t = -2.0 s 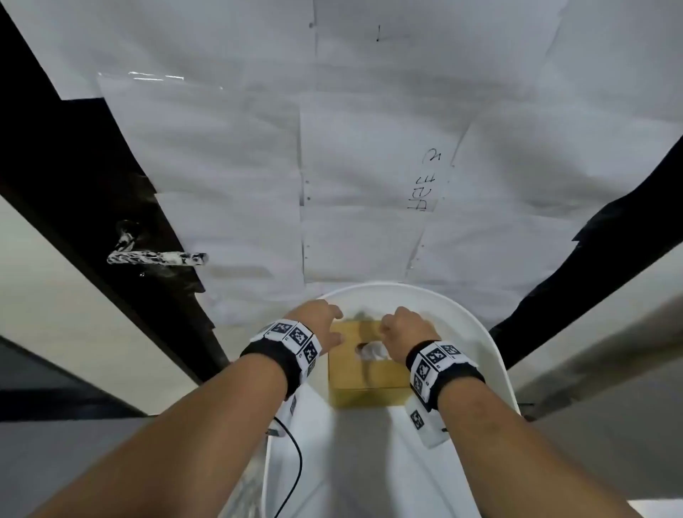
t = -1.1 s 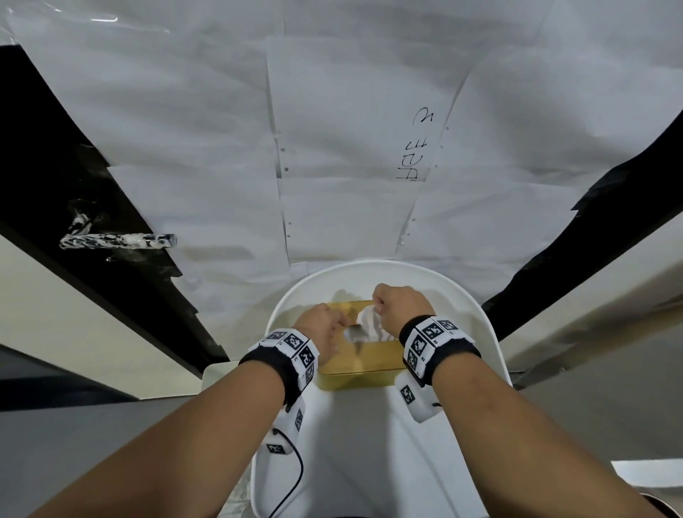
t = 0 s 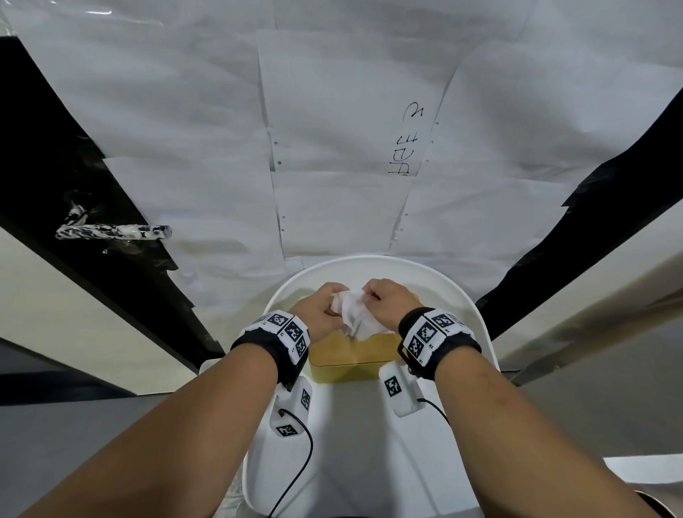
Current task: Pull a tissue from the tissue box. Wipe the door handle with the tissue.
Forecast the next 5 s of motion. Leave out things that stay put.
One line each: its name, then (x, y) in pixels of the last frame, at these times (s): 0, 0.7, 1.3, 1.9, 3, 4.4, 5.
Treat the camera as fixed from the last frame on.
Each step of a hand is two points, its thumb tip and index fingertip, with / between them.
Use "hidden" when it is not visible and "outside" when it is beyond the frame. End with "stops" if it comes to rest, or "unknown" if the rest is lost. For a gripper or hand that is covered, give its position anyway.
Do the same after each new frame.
white tissue: (355, 314) (354, 313) (344, 299) (344, 313) (205, 289) (107, 242) (124, 231)
left hand: (346, 328)/(348, 295) (338, 315)/(329, 307) (328, 294)/(324, 283) (329, 323)/(328, 301) (183, 284)/(185, 283) (19, 213)/(16, 221) (12, 191)/outside
right hand: (370, 295)/(364, 299) (372, 300)/(361, 303) (395, 305)/(368, 298) (372, 298)/(361, 298) (229, 241)/(231, 251) (142, 204)/(144, 224) (144, 228)/(153, 222)

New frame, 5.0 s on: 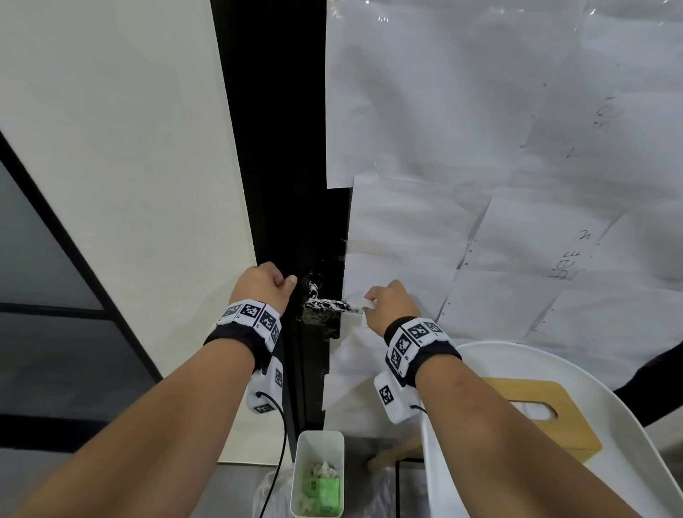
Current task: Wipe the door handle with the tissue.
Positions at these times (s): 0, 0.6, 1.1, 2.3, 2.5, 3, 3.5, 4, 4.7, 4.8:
left hand: (290, 273)/(277, 283) (278, 263)/(256, 289) (278, 264)/(256, 272) stops
right hand: (368, 305)/(367, 301) (373, 311)/(369, 302) (374, 311)/(364, 300) (381, 311)/(373, 305) (385, 306)/(374, 295) (387, 305)/(376, 296) (386, 306)/(373, 299) (382, 310)/(370, 303) (384, 293)/(369, 288) (381, 302)/(370, 309)

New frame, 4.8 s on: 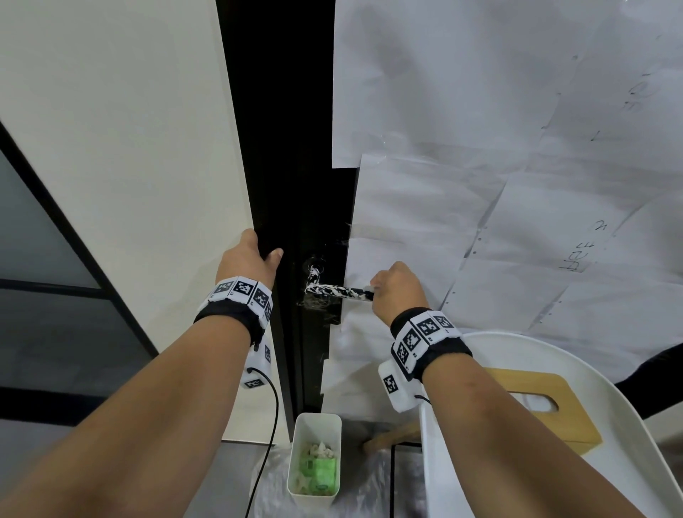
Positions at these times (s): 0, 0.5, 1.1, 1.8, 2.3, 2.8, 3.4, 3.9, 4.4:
white tissue: (376, 290) (372, 291) (364, 301) (359, 296) (355, 295) (371, 297) (352, 296) (357, 285) (359, 295)
right hand: (385, 289)/(373, 296) (387, 280)/(370, 277) (373, 292)/(361, 286) (371, 294)/(360, 283) (368, 300)/(358, 295) (382, 296)/(375, 285) (369, 302)/(363, 305) (380, 278)/(364, 272) (373, 296)/(367, 288)

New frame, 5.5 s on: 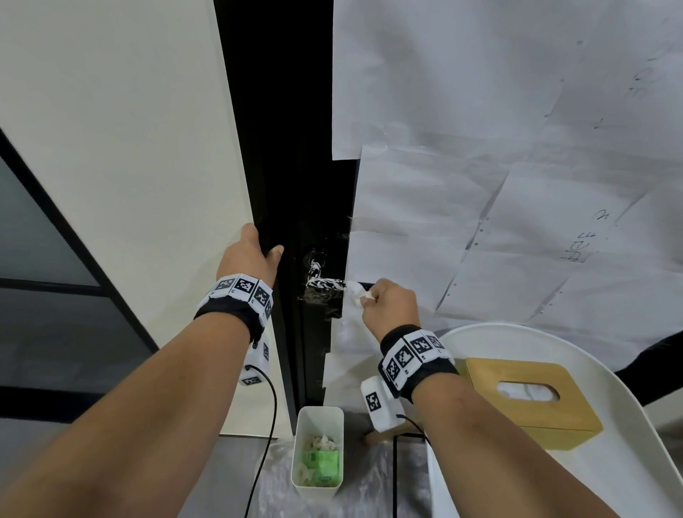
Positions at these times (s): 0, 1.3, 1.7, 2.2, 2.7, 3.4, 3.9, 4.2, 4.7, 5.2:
white tissue: (357, 292) (342, 262) (323, 265) (321, 256) (335, 250) (345, 256) (334, 255) (328, 259) (332, 256) (325, 265)
left hand: (277, 244)/(256, 245) (296, 248)/(294, 240) (310, 269)/(309, 248) (307, 246)/(305, 251) (302, 252)/(297, 255) (321, 254)/(332, 244) (316, 248)/(314, 252) (301, 254)/(316, 255) (317, 261)/(312, 252) (296, 242)/(300, 246)
right hand: (370, 295)/(371, 299) (356, 262)/(359, 263) (335, 263)/(339, 261) (339, 257)/(333, 248) (364, 239)/(358, 242) (364, 228)/(352, 226) (367, 234)/(359, 227) (375, 245)/(355, 238) (372, 257)/(353, 240) (381, 260)/(358, 246)

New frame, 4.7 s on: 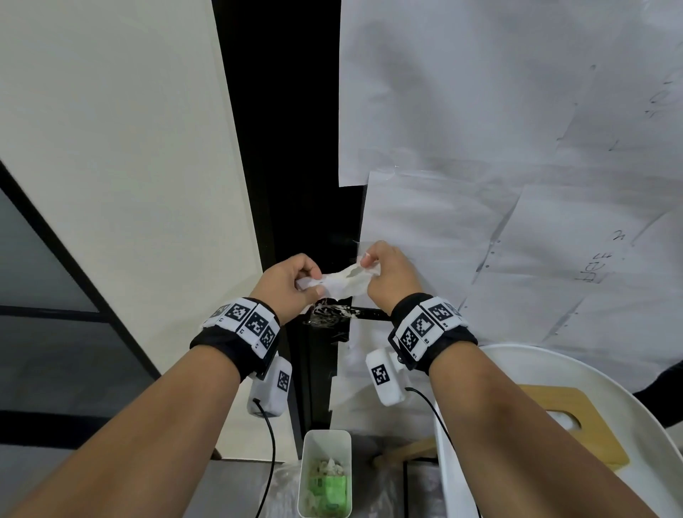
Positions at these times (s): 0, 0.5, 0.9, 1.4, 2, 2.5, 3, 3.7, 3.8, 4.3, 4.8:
white tissue: (339, 283) (333, 293) (333, 289) (329, 289) (332, 290) (340, 296) (345, 300) (359, 323) (364, 320) (371, 313) (355, 312)
left hand: (325, 289)/(319, 280) (302, 270)/(307, 274) (299, 270)/(308, 274) (312, 262)/(322, 262) (305, 273)/(318, 255) (328, 271)/(325, 277) (325, 287)/(326, 290) (355, 312)/(357, 298) (356, 314)/(357, 301) (355, 323)/(358, 318) (338, 330)/(354, 308)
right hand: (381, 283)/(361, 266) (390, 287)/(366, 272) (385, 286)/(369, 260) (379, 293)/(357, 284) (352, 281)/(357, 291) (357, 283)/(349, 287) (375, 288)/(358, 289) (375, 296)/(363, 294) (379, 293)/(365, 290) (384, 308)/(378, 297) (383, 312)/(381, 310)

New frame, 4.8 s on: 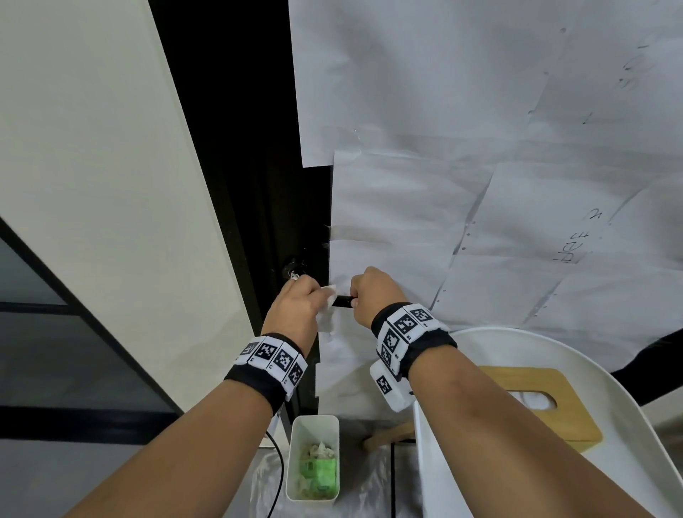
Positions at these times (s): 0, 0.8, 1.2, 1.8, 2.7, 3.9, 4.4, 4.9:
white tissue: (329, 298) (325, 295) (314, 300) (303, 307) (316, 303) (298, 301) (326, 301) (312, 296)
left hand: (311, 317)/(327, 294) (311, 309)/(320, 296) (303, 303)/(310, 300) (290, 290)/(286, 276) (306, 305)/(313, 297) (288, 289)/(289, 282) (329, 302)/(320, 295) (308, 301)/(308, 303)

